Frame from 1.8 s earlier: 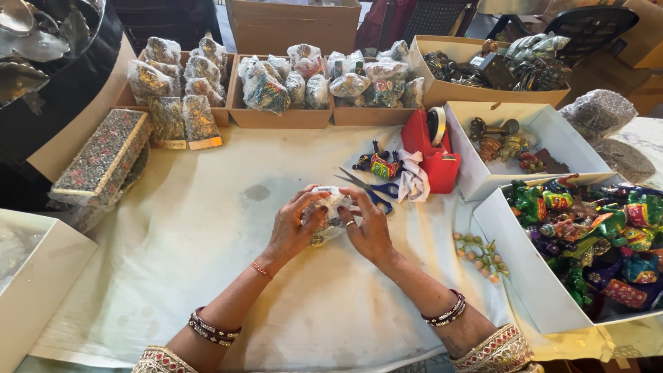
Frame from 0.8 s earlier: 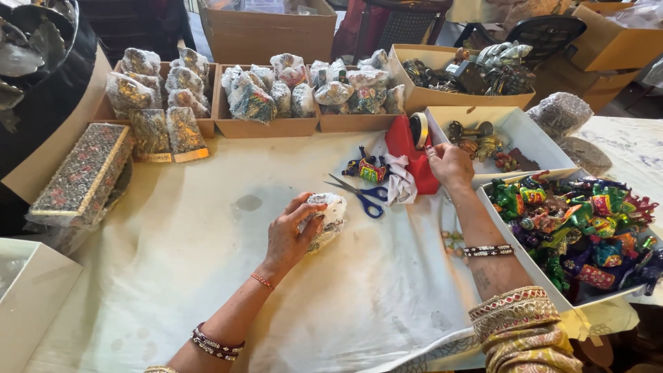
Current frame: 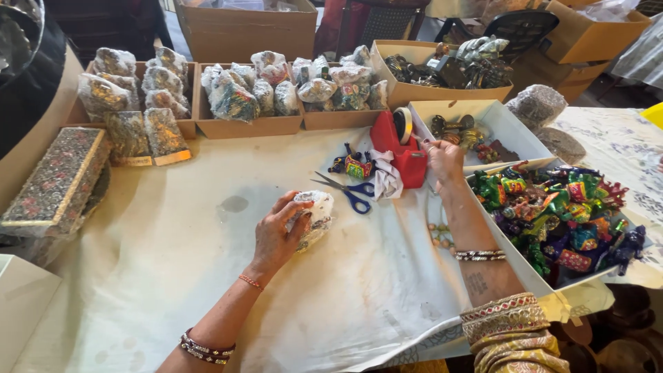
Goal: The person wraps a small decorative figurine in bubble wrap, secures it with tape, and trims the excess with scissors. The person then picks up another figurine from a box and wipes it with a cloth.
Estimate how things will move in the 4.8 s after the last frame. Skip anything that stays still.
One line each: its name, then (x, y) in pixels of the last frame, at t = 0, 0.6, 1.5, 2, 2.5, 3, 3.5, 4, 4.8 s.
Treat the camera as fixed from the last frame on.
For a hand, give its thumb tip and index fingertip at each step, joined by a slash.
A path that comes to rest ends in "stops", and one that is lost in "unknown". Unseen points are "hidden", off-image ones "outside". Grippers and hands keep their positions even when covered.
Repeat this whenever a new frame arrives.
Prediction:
bubble-wrapped figurine: (312, 217) (312, 216) (315, 209) (311, 209) (311, 208) (311, 211) (296, 214) (289, 196) (299, 193)
strip of clear tape: (421, 142) (419, 162) (317, 211) (314, 209) hidden hidden hidden hidden hidden
left hand: (307, 215)/(309, 204) (307, 215)/(307, 203) (316, 219)/(314, 210) (314, 221)/(311, 205) (309, 221)/(312, 198) (313, 220)/(313, 202) (288, 202)/(285, 191) (268, 192)/(252, 180) (268, 198)/(252, 177)
right hand: (423, 142)/(423, 144) (418, 166)/(417, 167) (325, 212)/(323, 221) (318, 208)/(320, 218) (317, 210)/(322, 224) (321, 229)/(318, 233) (314, 220)/(314, 225) (324, 205)/(319, 202) (318, 212)/(316, 214)

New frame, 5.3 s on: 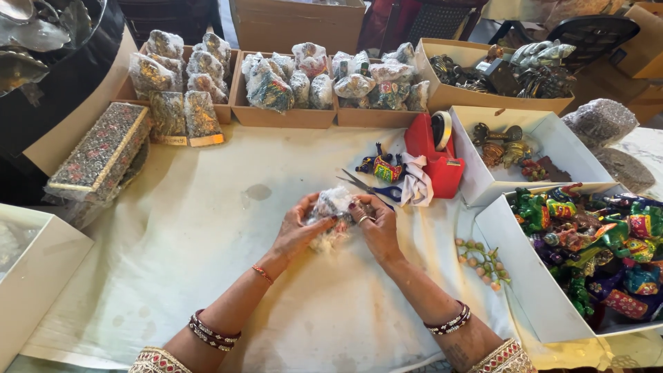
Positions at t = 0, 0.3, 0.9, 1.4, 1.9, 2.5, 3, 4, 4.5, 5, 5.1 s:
bubble-wrapped figurine: (333, 216) (335, 205) (332, 211) (334, 224) (342, 220) (341, 220) (345, 211) (321, 202) (307, 204) stops
blue-handled scissors: (374, 191) (374, 191) (374, 191) (374, 191) (374, 191) (374, 191) (374, 191) (373, 190) (368, 197) (369, 198) (365, 202)
left hand: (332, 218)/(326, 193) (327, 216)/(323, 194) (326, 217)/(317, 182) (323, 223)/(330, 211) (326, 223)/(331, 220) (330, 219)/(329, 208) (333, 220)/(327, 217) (318, 213)/(316, 222) (296, 207)/(280, 221) (282, 201)/(272, 209) (280, 202)/(269, 203)
right hand: (353, 204)/(352, 200) (370, 195)/(371, 183) (345, 211)/(346, 198) (342, 226)/(340, 205) (350, 226)/(343, 202) (349, 226)/(346, 205) (354, 220)/(359, 209) (384, 200)/(386, 191) (370, 218)/(384, 193) (374, 203)/(379, 199) (368, 210)/(372, 202)

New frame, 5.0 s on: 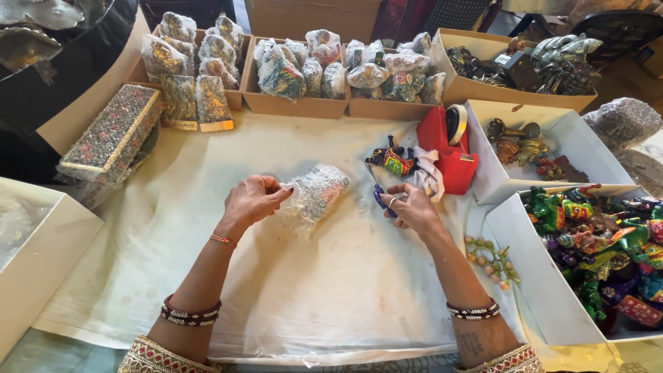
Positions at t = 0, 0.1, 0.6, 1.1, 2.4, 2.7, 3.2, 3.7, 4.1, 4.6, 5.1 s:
blue-handled scissors: (379, 192) (375, 196) (391, 193) (326, 227) (324, 226) (326, 221) (330, 216) (327, 219) (325, 218) (330, 214) (334, 222)
left hand: (292, 191)/(282, 199) (290, 192)/(279, 193) (296, 211)/(295, 202) (292, 199)/(290, 194) (295, 194)/(296, 190) (308, 204)/(307, 200) (302, 191)/(303, 176) (297, 186)/(296, 184) (280, 175)/(278, 170) (300, 186)/(299, 183) (313, 199)/(316, 194)
right hand: (384, 196)/(389, 193) (378, 203)/(382, 196) (386, 212)/(400, 191) (335, 256)/(344, 224) (331, 250)/(341, 213) (332, 246)/(344, 208) (340, 235)/(345, 207) (333, 240)/(344, 209) (333, 241)/(343, 210) (336, 238)/(347, 205) (339, 239)/(347, 204)

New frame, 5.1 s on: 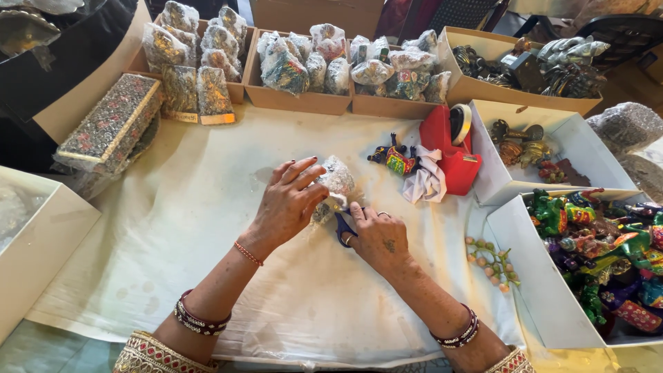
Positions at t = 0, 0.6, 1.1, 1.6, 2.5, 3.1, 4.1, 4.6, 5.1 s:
bubble-wrapped figurine: (330, 185) (319, 196) (319, 196) (319, 196) (323, 192) (325, 205) (325, 204) (326, 206) (341, 195)
blue-handled scissors: (341, 221) (341, 211) (337, 214) (339, 213) (353, 197) (392, 187) (396, 192) stops
small scrap of bubble wrap: (336, 198) (292, 159) outside hidden hidden hidden hidden hidden hidden
left hand: (321, 197)/(324, 192) (274, 150)/(273, 145) (43, 143)/outside (2, 153)/outside (309, 196)/(303, 171) (319, 200)/(305, 191) (319, 198)/(309, 173) (314, 196)/(312, 175) (315, 182)/(324, 176)
right hand: (345, 238)/(354, 203) (349, 233)/(354, 205) (348, 235)/(352, 205) (349, 236)/(353, 207) (363, 219)/(370, 191) (404, 200)/(411, 188) (376, 204)/(373, 194) (359, 230)/(343, 199) (366, 210)/(362, 190)

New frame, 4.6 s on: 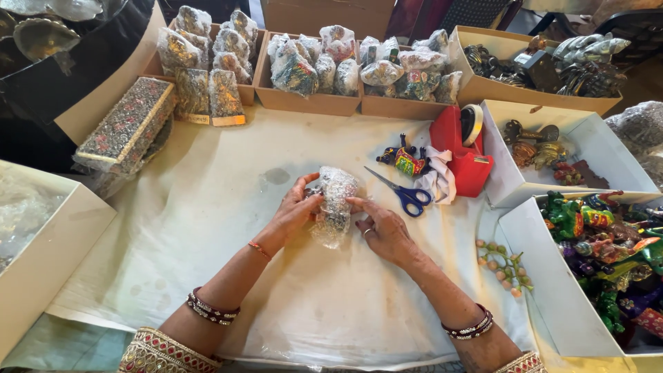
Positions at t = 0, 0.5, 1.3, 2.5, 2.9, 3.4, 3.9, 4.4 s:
bubble-wrapped figurine: (333, 205) (348, 194) (353, 202) (359, 199) (352, 206) (348, 216) stops
left hand: (321, 196)/(319, 174) (321, 181)/(330, 176) (340, 206)/(337, 189) (335, 205)/(347, 184) (339, 202)/(332, 162) (342, 212)/(349, 201) (339, 207)/(349, 200) (343, 205)/(352, 198)
right hand: (365, 230)/(349, 198) (372, 210)/(368, 190) (367, 205)/(364, 193) (368, 205)/(368, 195) (364, 210)/(366, 198) (372, 217)/(367, 203) (373, 222)/(359, 214) (369, 221)/(355, 210)

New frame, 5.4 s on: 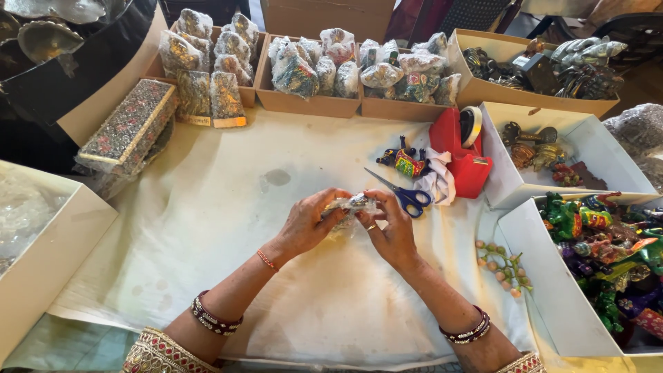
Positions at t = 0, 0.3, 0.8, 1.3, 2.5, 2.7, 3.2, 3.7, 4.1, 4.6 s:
bubble-wrapped figurine: (349, 212) (351, 213) (351, 214) (348, 211) (340, 209) (339, 210) (339, 208) (334, 206) (327, 203) (311, 191)
blue-handled scissors: (401, 193) (401, 193) (401, 193) (401, 193) (401, 193) (401, 193) (401, 193) (400, 190) (386, 198) (374, 189)
left hand: (343, 211)/(348, 196) (346, 211)/(345, 201) (349, 218)/(352, 200) (346, 213)/(344, 199) (341, 200)/(345, 197) (341, 201)/(344, 197) (340, 200)/(344, 195) (336, 196)/(340, 193) (328, 191)/(329, 187) (311, 179)/(313, 175)
right hand: (359, 212)/(368, 193) (362, 210)/(374, 194) (361, 210)/(373, 194) (375, 201)/(366, 186) (380, 200)/(379, 185) (367, 206)/(368, 190) (365, 211)/(366, 198) (417, 203)/(416, 190) (388, 221)/(396, 203) (375, 215)/(382, 186)

